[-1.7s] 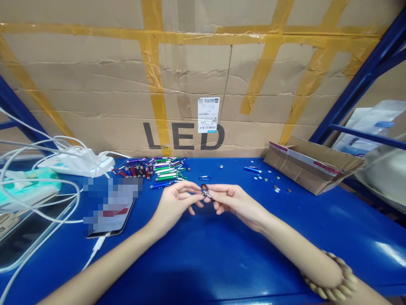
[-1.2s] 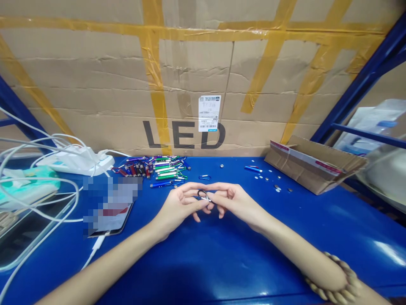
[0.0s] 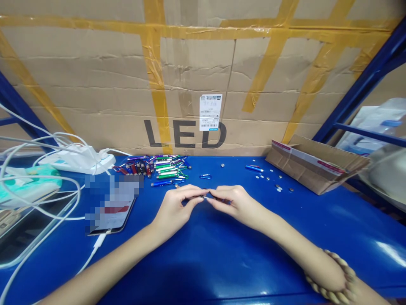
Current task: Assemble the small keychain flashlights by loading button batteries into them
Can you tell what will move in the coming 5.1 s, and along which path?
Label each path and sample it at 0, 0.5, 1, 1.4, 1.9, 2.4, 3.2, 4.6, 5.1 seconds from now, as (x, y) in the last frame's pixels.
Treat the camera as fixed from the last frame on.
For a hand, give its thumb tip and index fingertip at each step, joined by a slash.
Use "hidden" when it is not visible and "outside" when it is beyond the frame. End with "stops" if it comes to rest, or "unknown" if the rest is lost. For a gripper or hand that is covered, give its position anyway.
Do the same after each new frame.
black flashlight body: (190, 200) (190, 201) (196, 204) (200, 205) (189, 200) (190, 197) (191, 193) (207, 214) (210, 225)
black carabiner clip: (209, 197) (210, 196) (206, 193) (238, 177) (256, 174) stops
silver button battery: hidden hidden hidden (206, 209) (205, 205) (203, 199) (201, 190) (214, 210) (218, 221)
left hand: (203, 197)/(211, 193) (203, 198)/(213, 192) (207, 205)/(206, 181) (207, 214)/(212, 194) (192, 201)/(193, 197) (177, 164)/(173, 163) (198, 194)/(200, 191) (211, 217)/(216, 213) (216, 229)/(219, 223)
right hand: (209, 201)/(208, 207) (208, 199)/(211, 210) (208, 197)/(205, 193) (239, 178)/(242, 186) (221, 185)/(218, 179) (210, 189)/(205, 185) (203, 188)/(203, 187) (205, 188)/(192, 187) (173, 190)/(175, 189)

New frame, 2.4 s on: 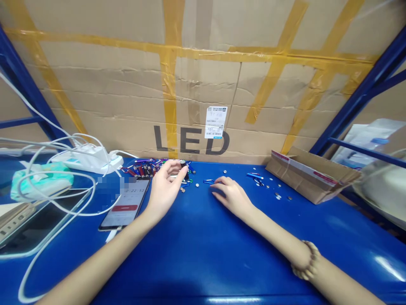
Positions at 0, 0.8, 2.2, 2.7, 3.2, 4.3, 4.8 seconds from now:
black flashlight body: (196, 199) (198, 195) (213, 214) (215, 225) (201, 201) (199, 199) (211, 217)
silver button battery: (208, 202) (206, 193) (220, 211) (223, 222) hidden hidden hidden
silver button battery: hidden hidden hidden (179, 191) (202, 188) (203, 196) (217, 217)
left hand: (188, 167)/(183, 166) (204, 196)/(206, 194) (217, 217)/(222, 214) (221, 229)/(223, 223) (207, 203)/(206, 201) (206, 201)/(206, 200) (220, 223)/(216, 217)
right hand: (214, 193)/(209, 189) (208, 191)/(208, 190) (211, 191)/(199, 189) (179, 192)/(181, 191) (201, 191)/(198, 189) (201, 189)/(198, 189) (186, 198)/(181, 190)

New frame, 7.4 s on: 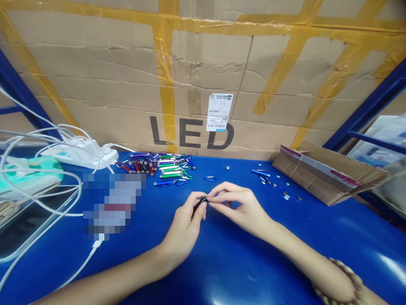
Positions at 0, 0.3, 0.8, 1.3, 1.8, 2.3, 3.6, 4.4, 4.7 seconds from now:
black flashlight body: (199, 206) (199, 206) (197, 200) (198, 207) (199, 208) (200, 207) (206, 205) (204, 206) (207, 211)
small flashlight end cap: (223, 185) (223, 185) (223, 185) (218, 187) (218, 187) (214, 197) (220, 203) (217, 204) (220, 209)
left hand: (205, 202)/(209, 203) (206, 202)/(210, 199) (201, 197)/(206, 195) (205, 202)/(209, 203) (209, 204)/(209, 204) (205, 200)/(209, 197) (208, 207)/(216, 201) (211, 207)/(217, 206) (212, 212)/(212, 215)
right hand: (214, 203)/(207, 204) (213, 203)/(209, 204) (224, 187)/(222, 182) (219, 189)/(216, 186) (216, 190)/(213, 185) (216, 197)/(207, 191) (221, 211)/(225, 215) (218, 205)/(223, 210) (220, 209)/(226, 219)

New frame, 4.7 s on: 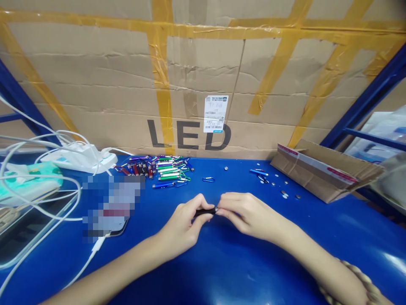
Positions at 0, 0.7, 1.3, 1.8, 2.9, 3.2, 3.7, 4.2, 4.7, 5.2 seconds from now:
black flashlight body: (204, 212) (207, 211) (193, 202) (199, 208) (193, 203) (190, 202) (192, 206) (195, 208) (190, 201) (191, 200)
black carabiner clip: (263, 179) (263, 179) (263, 179) (259, 180) (212, 218) (211, 208) (209, 211) (211, 205) (206, 201) (204, 205)
small flashlight end cap: (216, 209) (214, 207) (202, 193) (208, 200) (194, 191) (190, 189) (194, 196) (197, 197) (191, 189) (191, 188)
left hand: (209, 213)/(209, 216) (205, 211)/(209, 217) (203, 196)/(201, 187) (210, 204)/(213, 198) (210, 201)/(197, 208) (202, 198)/(196, 204) (202, 202)/(196, 209) (205, 204)/(199, 213) (205, 198)/(195, 207) (203, 200)/(197, 205)
right hand: (217, 210)/(223, 220) (213, 200)/(224, 219) (268, 166)/(267, 164) (259, 181)/(258, 182) (212, 225)/(207, 216) (211, 213)/(203, 202) (208, 217)/(207, 214) (211, 209)/(215, 222) (211, 209)/(203, 201) (210, 210)/(198, 208)

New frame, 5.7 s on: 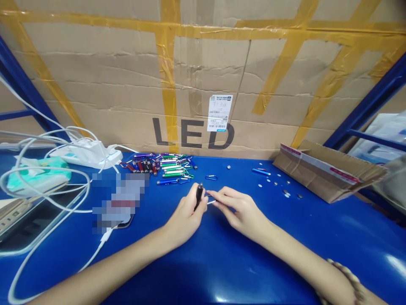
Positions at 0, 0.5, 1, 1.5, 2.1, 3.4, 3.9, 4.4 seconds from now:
black flashlight body: (199, 197) (202, 198) (205, 199) (207, 202) (208, 200) hidden hidden hidden
black carabiner clip: (211, 198) (211, 206) (214, 212) (215, 214) (219, 192) (193, 187) stops
small flashlight end cap: (200, 186) (204, 191) (209, 193) (210, 196) (212, 197) hidden hidden hidden
left hand: (209, 196)/(203, 202) (206, 199)/(203, 206) (205, 202)/(206, 203) (206, 204)/(207, 205) (211, 202)/(210, 209) (175, 188)/(184, 180) (192, 187)/(194, 185) (199, 196)/(202, 196)
right hand: (216, 203)/(204, 195) (211, 211)/(206, 216) (207, 216)/(215, 227) (209, 216)/(220, 229) (221, 197)/(220, 203) (269, 166)/(261, 165) (254, 171)/(258, 173) (329, 150)/(331, 155)

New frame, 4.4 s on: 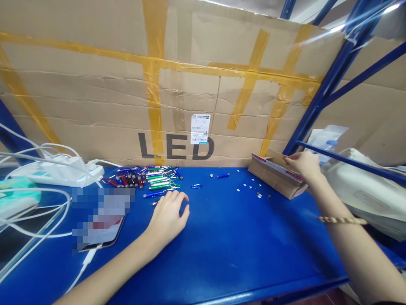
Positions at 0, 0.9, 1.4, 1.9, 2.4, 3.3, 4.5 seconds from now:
blue flashlight body: (223, 175) (223, 175) (201, 205) (197, 205) (201, 208) (202, 207) (200, 211)
silver button battery: hidden hidden hidden hidden (249, 188) (206, 205) (201, 212)
left hand: (186, 204)/(188, 204) (198, 223)/(200, 228) (201, 208)/(202, 203) (198, 203)/(198, 204) (203, 210)/(207, 210) (201, 209)/(206, 212) (200, 213)/(205, 214)
right hand: (283, 158)/(285, 162) (228, 177)/(221, 175) (203, 212)/(199, 209) (247, 190)/(244, 182) (248, 189)/(251, 192) (209, 205)/(206, 205) (218, 200)/(214, 194)

